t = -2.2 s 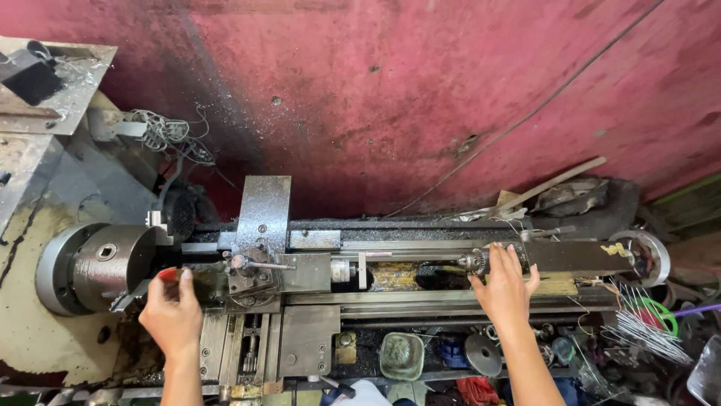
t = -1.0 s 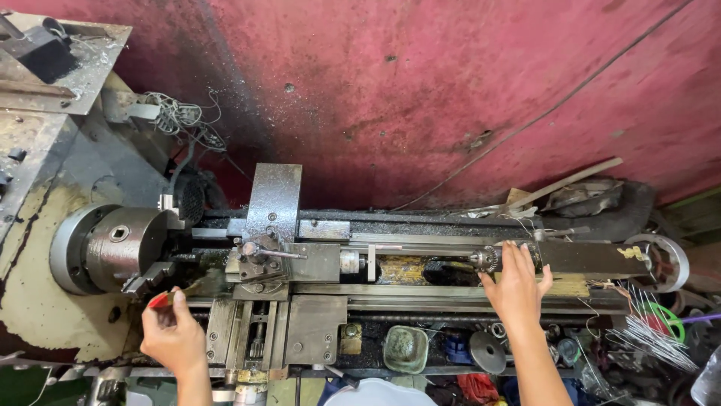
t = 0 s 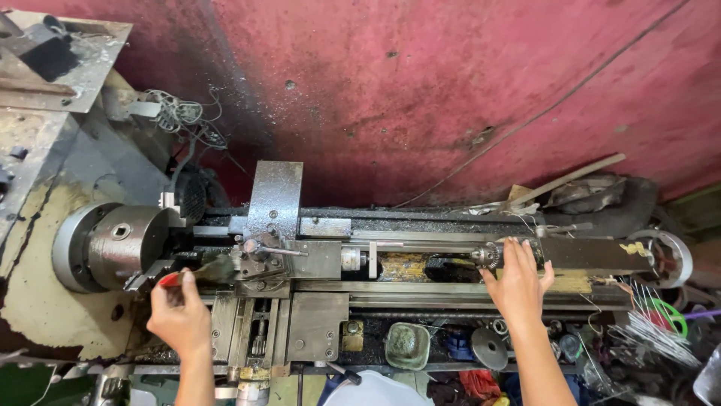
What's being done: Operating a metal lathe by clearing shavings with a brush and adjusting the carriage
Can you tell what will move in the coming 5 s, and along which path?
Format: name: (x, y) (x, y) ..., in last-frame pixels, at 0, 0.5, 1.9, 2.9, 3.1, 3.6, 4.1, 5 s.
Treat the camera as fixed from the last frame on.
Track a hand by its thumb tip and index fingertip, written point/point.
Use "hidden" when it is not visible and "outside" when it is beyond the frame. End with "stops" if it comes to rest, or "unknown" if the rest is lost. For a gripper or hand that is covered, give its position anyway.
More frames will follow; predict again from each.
red-tipped paintbrush: (196, 275) (212, 234) (208, 295) (216, 303) (212, 302) (221, 301) (193, 299) (228, 307)
left hand: (184, 274)/(180, 279) (211, 227)/(200, 227) (197, 295)/(190, 298) (211, 304)/(204, 302) (207, 303)/(201, 301) (220, 305)/(215, 303) (187, 303)/(180, 303) (225, 310)/(220, 310)
right hand: (484, 273)/(507, 243) (486, 274)/(507, 242) (483, 273)/(507, 243) (496, 276)/(503, 244) stops

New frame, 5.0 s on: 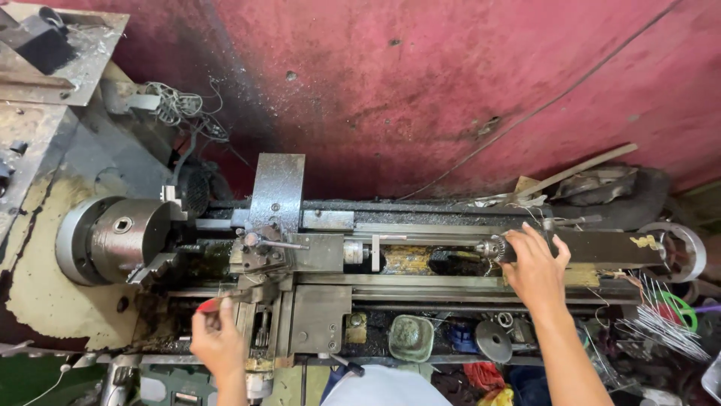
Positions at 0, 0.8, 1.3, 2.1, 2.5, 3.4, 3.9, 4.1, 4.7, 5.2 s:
red-tipped paintbrush: (231, 299) (262, 302) (228, 308) (208, 313) (195, 306) (174, 305) (174, 317) (189, 323) (197, 333) (185, 343)
left hand: (228, 302)/(223, 302) (255, 305)/(252, 306) (220, 310)/(215, 312) (192, 315)/(187, 317) (178, 308)/(174, 310) (164, 305)/(157, 310) (167, 314)/(160, 321) (177, 320)/(170, 323) (182, 334)/(177, 334) (170, 342)/(166, 343)

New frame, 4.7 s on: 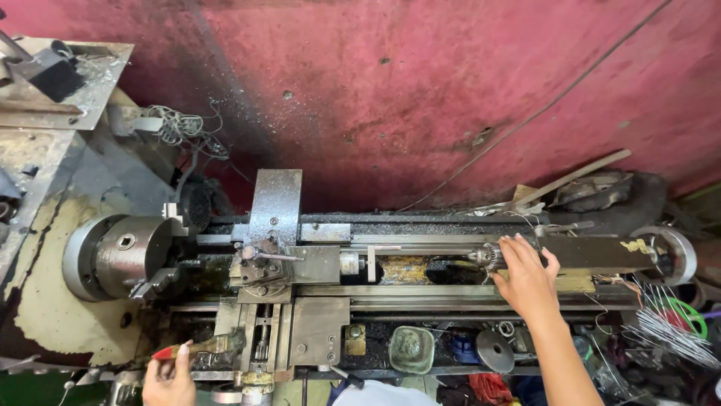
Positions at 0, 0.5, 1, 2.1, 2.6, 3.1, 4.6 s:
red-tipped paintbrush: (197, 347) (185, 357) (174, 358) (241, 341) (228, 328) (223, 348) (214, 370)
left hand: (183, 348)/(177, 348) (171, 357)/(166, 358) (166, 362)/(161, 365) (227, 343)/(223, 344) (215, 328)/(211, 332) (212, 353)/(206, 353) (204, 370)/(196, 373)

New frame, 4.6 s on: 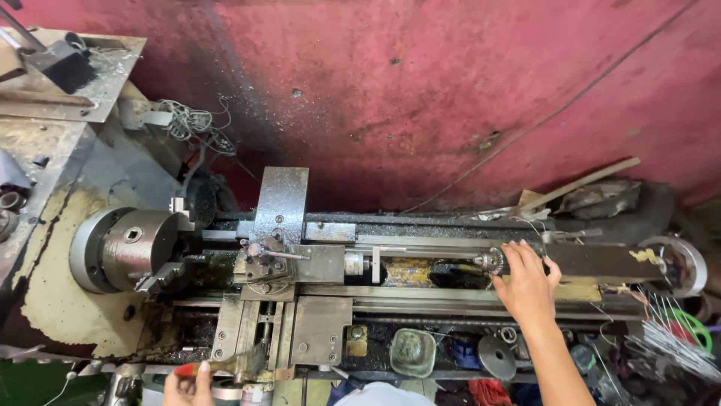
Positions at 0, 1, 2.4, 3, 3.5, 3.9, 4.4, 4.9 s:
red-tipped paintbrush: (216, 365) (237, 349) (239, 339) (231, 320) (222, 341) (244, 340) (218, 320) (227, 360)
left hand: (206, 364)/(198, 367) (233, 346)/(226, 343) (231, 338)/(227, 338) (229, 324)/(221, 322) (220, 343)/(211, 340) (240, 339)/(234, 335) (217, 327)/(209, 325) (224, 350)/(218, 349)

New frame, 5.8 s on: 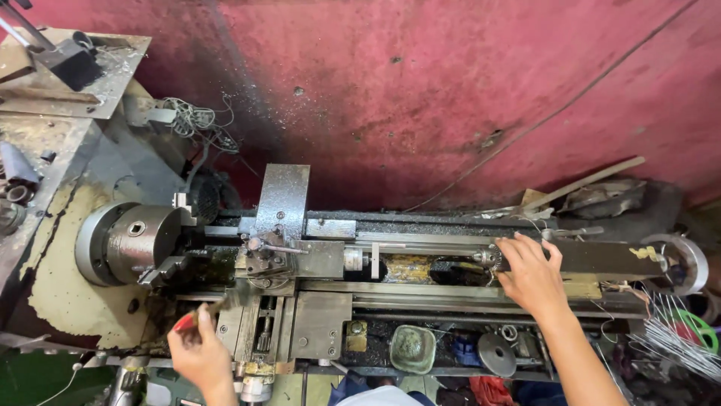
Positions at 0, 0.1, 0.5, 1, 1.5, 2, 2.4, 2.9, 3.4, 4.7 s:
red-tipped paintbrush: (210, 310) (211, 298) (240, 302) (226, 308) (237, 308) (232, 302) (304, 303) (242, 309) (322, 303) (223, 296)
left hand: (205, 314)/(198, 314) (205, 304)/(199, 305) (242, 311)/(235, 309) (216, 313)/(209, 317) (238, 314)/(232, 312) (222, 309)/(217, 315) (302, 309)/(300, 307) (242, 314)/(237, 321) (327, 316)/(323, 311) (218, 300)/(212, 305)

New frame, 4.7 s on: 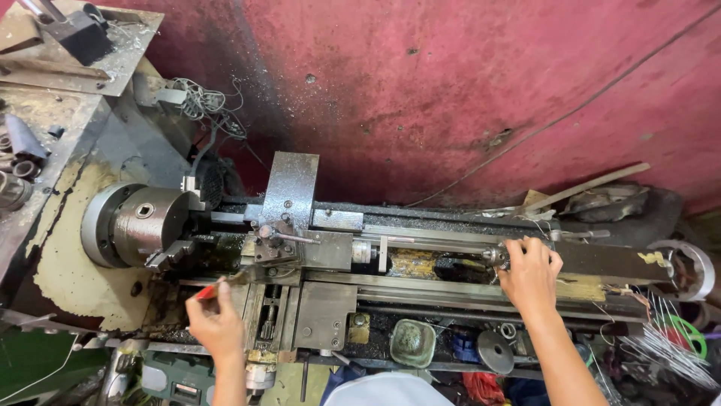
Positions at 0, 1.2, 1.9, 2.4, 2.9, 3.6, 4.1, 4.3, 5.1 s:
red-tipped paintbrush: (229, 282) (223, 234) (233, 218) (234, 208) (210, 251) (251, 298) (377, 322) (386, 326) (420, 297)
left hand: (224, 286)/(218, 290) (221, 232)/(213, 235) (234, 212)/(226, 213) (233, 205)/(226, 203) (204, 251)/(195, 255) (255, 302)/(250, 304) (377, 329)/(376, 318) (392, 333)/(389, 324) (280, 245)/(267, 220)
right hand: (504, 273)/(508, 245) (507, 274)/(509, 244) (509, 274)/(507, 243) (508, 271)/(510, 246) (513, 274)/(514, 245) (507, 277)/(514, 246) (380, 344)/(382, 316) (387, 340)/(386, 319) (416, 300)/(420, 291)

